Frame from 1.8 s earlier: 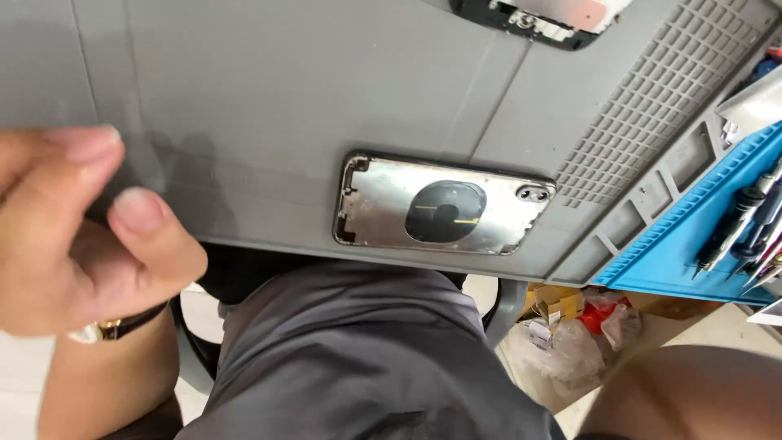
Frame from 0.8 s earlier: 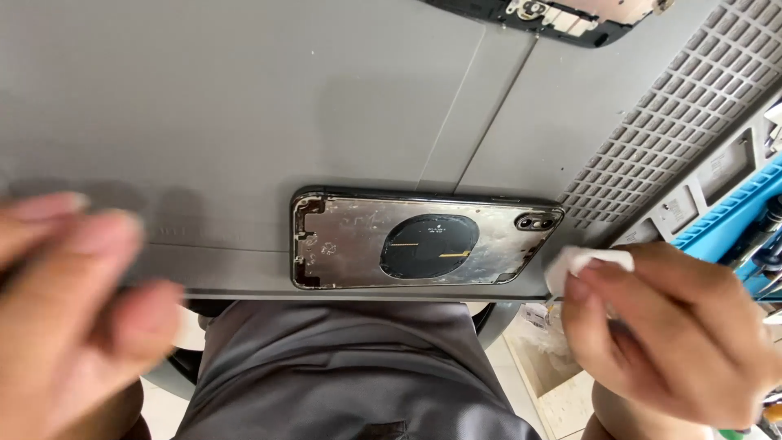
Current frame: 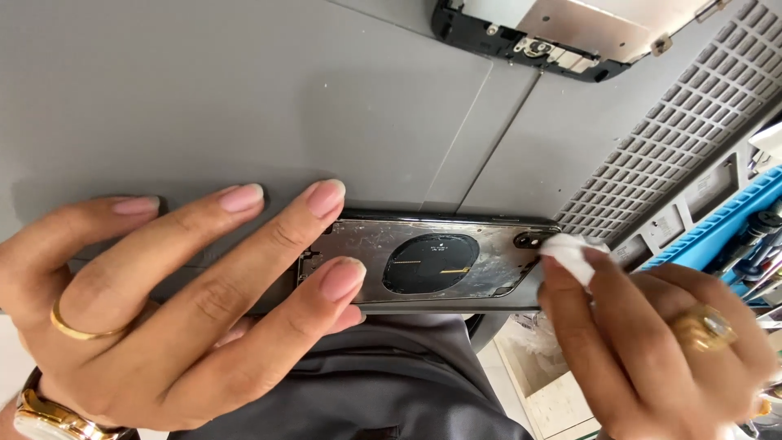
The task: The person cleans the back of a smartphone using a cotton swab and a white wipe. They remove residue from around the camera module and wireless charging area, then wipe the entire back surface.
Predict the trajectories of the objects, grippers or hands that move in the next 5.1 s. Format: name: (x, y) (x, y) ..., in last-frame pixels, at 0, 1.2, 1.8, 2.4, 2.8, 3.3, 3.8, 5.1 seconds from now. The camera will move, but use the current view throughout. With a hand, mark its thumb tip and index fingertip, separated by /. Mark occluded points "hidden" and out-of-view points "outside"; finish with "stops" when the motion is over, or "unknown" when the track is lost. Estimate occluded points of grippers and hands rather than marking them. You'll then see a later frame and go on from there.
white wipe: (569, 255) (554, 262) (543, 273) (608, 275) (607, 264) (581, 260) (571, 257) (464, 356)
left hand: (345, 315)/(342, 265) (344, 316)/(339, 263) (355, 322)/(339, 266) (365, 314)/(330, 271) (360, 321)/(328, 267) (351, 321)/(323, 268) (366, 316)/(314, 266) (353, 319)/(288, 262)
right hand: (550, 266)/(559, 264) (569, 268)/(586, 247) (554, 280)/(571, 309) (617, 320)/(630, 309) (569, 296)/(543, 265) (566, 286)/(545, 269) (552, 306)/(540, 264) (452, 398)/(461, 352)

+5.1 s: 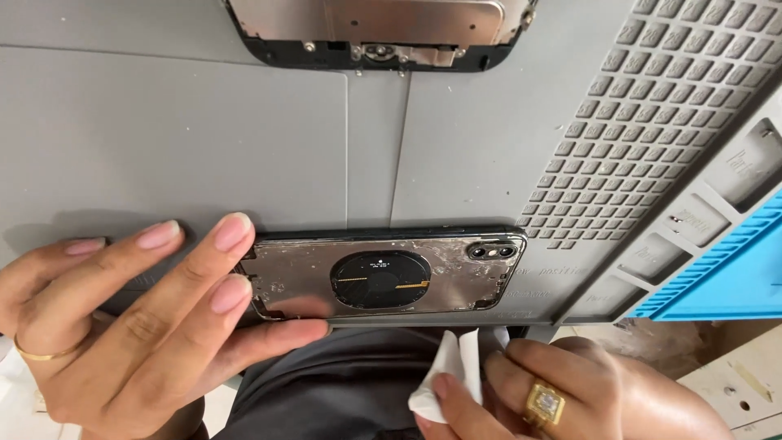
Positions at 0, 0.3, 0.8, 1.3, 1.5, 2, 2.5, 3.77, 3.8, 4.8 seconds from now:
white wipe: (450, 373) (522, 305) (553, 306) (552, 272) (556, 299) (570, 298) (544, 273) (531, 275) (530, 277) (503, 289)
left hand: (334, 329)/(232, 279) (309, 333)/(214, 287) (326, 324)/(235, 285) (328, 328)/(241, 281) (336, 328)/(242, 280) (322, 330)/(238, 282) (330, 330)/(241, 283) stops
right hand: (439, 417)/(439, 369) (502, 341)/(484, 322) (501, 323)/(511, 298) (521, 285)/(504, 277) (502, 319)/(511, 301) (529, 314)/(529, 289) (511, 281)/(501, 273) (515, 282)/(488, 284) (517, 289)/(486, 292) (494, 287)/(462, 279)

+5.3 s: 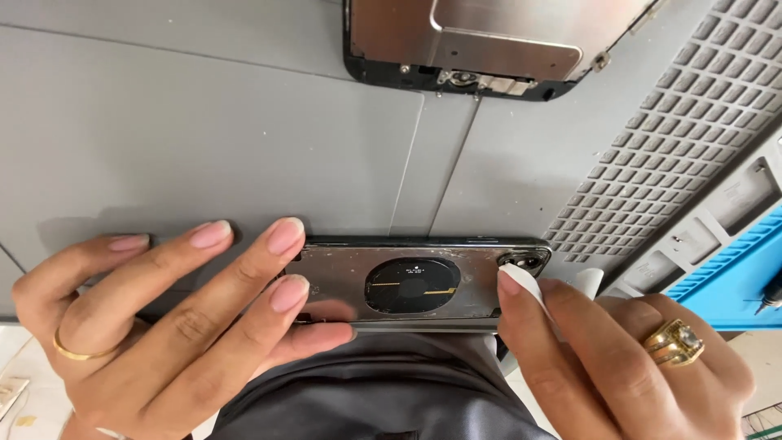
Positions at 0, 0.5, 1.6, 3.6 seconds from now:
left hand: (365, 326)/(289, 275) (345, 326)/(280, 279) (354, 329)/(285, 280) (408, 408)/(382, 325)
right hand: (527, 274)/(500, 279) (513, 291)/(506, 291) (533, 292)/(497, 281) unknown

